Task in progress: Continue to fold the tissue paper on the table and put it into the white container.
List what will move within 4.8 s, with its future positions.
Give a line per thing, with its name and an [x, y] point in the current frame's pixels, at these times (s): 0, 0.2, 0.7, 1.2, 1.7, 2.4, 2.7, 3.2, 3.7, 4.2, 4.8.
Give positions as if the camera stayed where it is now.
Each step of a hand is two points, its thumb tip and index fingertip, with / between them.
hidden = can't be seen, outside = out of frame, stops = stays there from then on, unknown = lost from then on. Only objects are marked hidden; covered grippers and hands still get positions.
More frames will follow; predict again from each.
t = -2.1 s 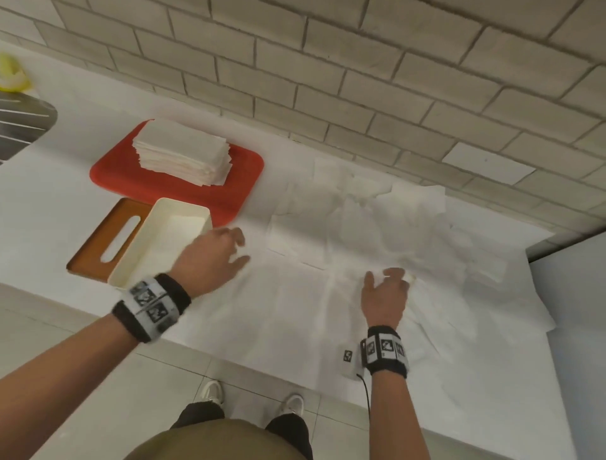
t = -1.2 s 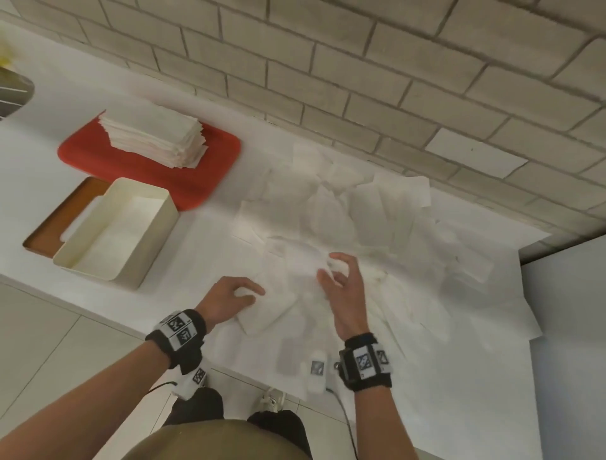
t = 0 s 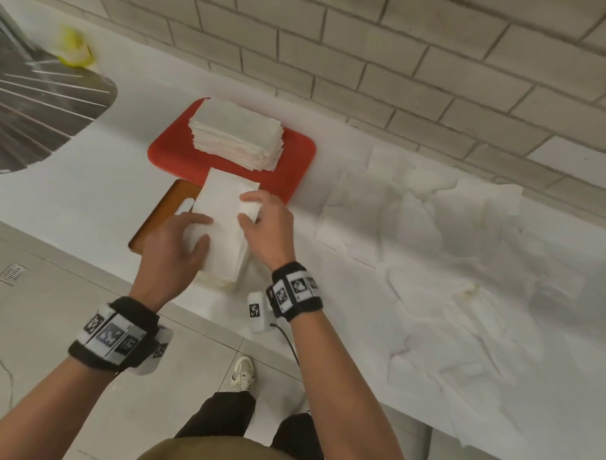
white tissue sheet: [223, 220] [218, 230] [233, 237] [233, 237] [233, 237] [233, 237] [233, 237] [233, 237] [233, 237] [233, 237] hidden
white tissue sheet: hidden hidden hidden [443, 263] [431, 263] [417, 270] [431, 257] [379, 289] [300, 240] [295, 240] [293, 248]
left hand: [206, 237]/[209, 222] [208, 255]/[206, 236] [264, 248]/[256, 235] [435, 296]/[426, 240] [439, 247]/[413, 225] [419, 303]/[409, 251] [392, 257]/[396, 246] [357, 291]/[351, 275] [307, 236]/[296, 211] [286, 226]/[296, 224] [297, 222]/[290, 227]
right hand: [243, 216]/[242, 199] [239, 225]/[235, 212] [379, 287]/[387, 256] [459, 269]/[458, 273] [459, 251]/[459, 249] [429, 272]/[451, 281] [462, 262]/[481, 261] [416, 282]/[426, 275] [374, 284]/[384, 288] [322, 283]/[327, 260] [279, 243]/[309, 216]

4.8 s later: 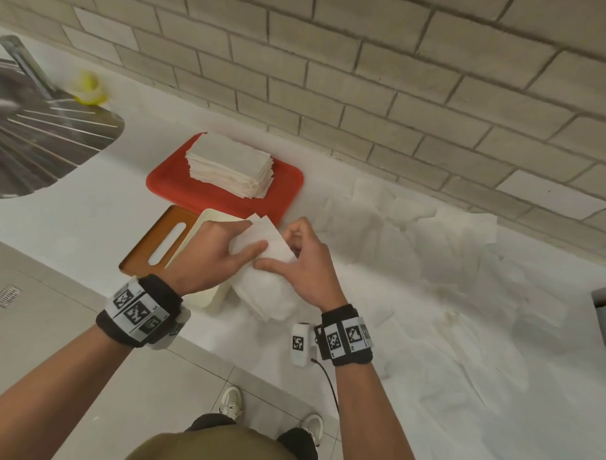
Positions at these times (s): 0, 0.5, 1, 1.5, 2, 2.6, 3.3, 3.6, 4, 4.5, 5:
white tissue sheet: [265, 268] [200, 241] [217, 257] [208, 258] [208, 258] [208, 258] hidden hidden hidden hidden hidden
white tissue sheet: hidden hidden hidden [348, 306] [368, 297] [294, 244] [198, 252] [212, 257] stops
folded white tissues: hidden hidden hidden hidden hidden hidden hidden hidden hidden [315, 275] [303, 282]
left hand: [268, 244]/[262, 249] [207, 213]/[217, 189] [201, 297]/[227, 245] [334, 285]/[307, 268] [323, 261]/[314, 261] [287, 232]/[291, 240] [196, 221]/[203, 211] [201, 291]/[231, 250] [293, 266]/[292, 247] [308, 275]/[310, 265] [294, 268]/[297, 242]
right hand: [254, 264]/[283, 240] [213, 271]/[211, 263] [264, 275]/[260, 271] [367, 329]/[348, 307] [388, 312]/[388, 300] [304, 254]/[308, 257] [196, 273]/[200, 265] [263, 274]/[260, 270] [353, 293]/[375, 294] [384, 269]/[395, 258] [383, 225]/[390, 229]

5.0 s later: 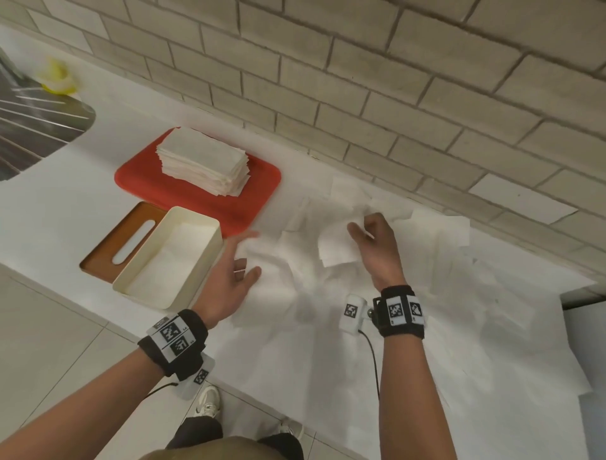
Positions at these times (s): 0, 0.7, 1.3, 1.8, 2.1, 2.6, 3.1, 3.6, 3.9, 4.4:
folded white tissues: [265, 285] [230, 255] [156, 238] [180, 256] [174, 260] stops
bunch of white tissues: hidden hidden hidden hidden hidden [359, 256] [390, 275] [305, 299] [303, 305] [294, 308]
left hand: [258, 270]/[262, 242] [217, 229]/[227, 231] [143, 204]/[141, 171] [160, 300]/[203, 240] [189, 264]/[206, 220] [328, 299]/[326, 251] [321, 248]/[310, 241] [288, 275]/[304, 282] [291, 284]/[297, 290] [279, 285]/[287, 288]
right hand: [351, 226]/[359, 231] [236, 285]/[252, 273] [169, 270]/[173, 252] [206, 261]/[204, 255] [353, 247]/[384, 243] [354, 276]/[359, 283] [394, 267]/[403, 239] [300, 311]/[310, 274] [369, 254]/[381, 252] [354, 240]/[366, 229]

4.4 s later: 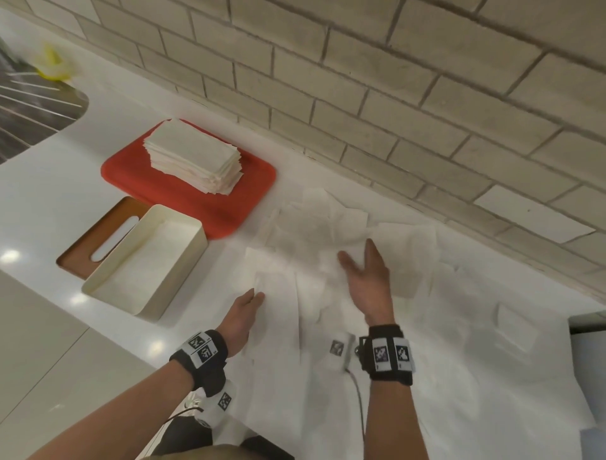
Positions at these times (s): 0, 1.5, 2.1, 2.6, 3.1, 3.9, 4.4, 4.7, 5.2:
bunch of white tissues: [276, 318] [263, 298] [217, 292] [217, 299] [92, 235] [93, 249] stops
white tissue sheet: hidden hidden hidden hidden hidden [260, 258] [244, 245] [265, 250] [229, 232]
left hand: [262, 293]/[272, 295] [255, 293]/[265, 292] [230, 285]/[237, 272] [236, 295]/[235, 282] [134, 190]/[139, 169] [167, 266]/[189, 224] [231, 250]/[231, 224] [250, 240]/[242, 242] [209, 209]/[209, 225]
right hand: [341, 251]/[357, 239] [281, 306]/[297, 288] [239, 302]/[246, 292] [233, 305]/[246, 296] [142, 278]/[140, 264] [258, 272]/[261, 245] [260, 229]/[265, 229] [284, 241]/[304, 225] [236, 272]/[255, 281]

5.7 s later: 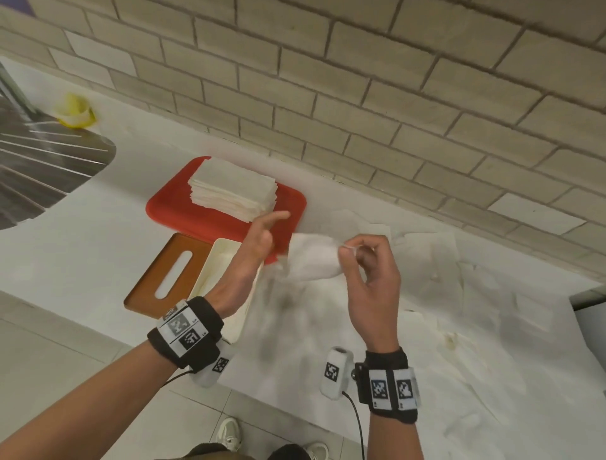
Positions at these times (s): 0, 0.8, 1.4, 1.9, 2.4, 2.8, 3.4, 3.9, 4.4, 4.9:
white tissue sheet: [314, 257] [222, 288] [226, 292] [226, 292] [226, 292] hidden hidden hidden hidden hidden
white tissue sheet: hidden [323, 295] [329, 300] [333, 319] [339, 319] [259, 293] [231, 288] [232, 300] hidden hidden
white tissue sheets: hidden hidden hidden hidden hidden hidden hidden [321, 284] [264, 258] [240, 281]
left hand: [278, 230]/[285, 215] [222, 287]/[231, 265] [322, 318]/[308, 309] [315, 336]/[315, 333] [323, 301]/[324, 306] [252, 247]/[250, 236] [219, 328]/[244, 276] [263, 281]/[262, 265] [262, 242]/[272, 236] [235, 258]/[224, 231]
right hand: [344, 250]/[349, 249] [227, 307]/[226, 296] [339, 298]/[347, 298] [344, 339]/[342, 324] [336, 316]/[337, 316] [274, 313]/[271, 304] [298, 279]/[296, 283] [333, 273]/[348, 271] [287, 271]/[296, 278] [293, 289]/[301, 291]

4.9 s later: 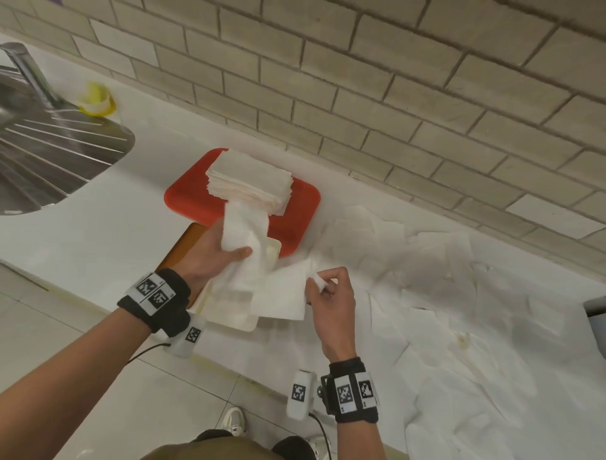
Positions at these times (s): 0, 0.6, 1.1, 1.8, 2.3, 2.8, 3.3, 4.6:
white tissue sheets: [260, 270] [244, 290] [243, 279] [248, 276] [248, 276] [248, 276] [248, 276] hidden
white tissue sheet: hidden hidden hidden [315, 270] [355, 273] [361, 311] [364, 324] [270, 276]
left hand: [255, 248]/[244, 222] [248, 237]/[246, 249] [227, 283]/[225, 263] [279, 290]/[273, 268] [346, 253]/[329, 243] [365, 304]/[338, 286] [352, 321]/[348, 299] [254, 242]/[255, 243]
right hand: [311, 281]/[319, 283] [254, 267]/[250, 252] [249, 250]/[245, 228] [316, 265]/[311, 257] [367, 275]/[377, 267] [372, 302]/[384, 284] [383, 319]/[397, 302] [295, 268]/[297, 286]

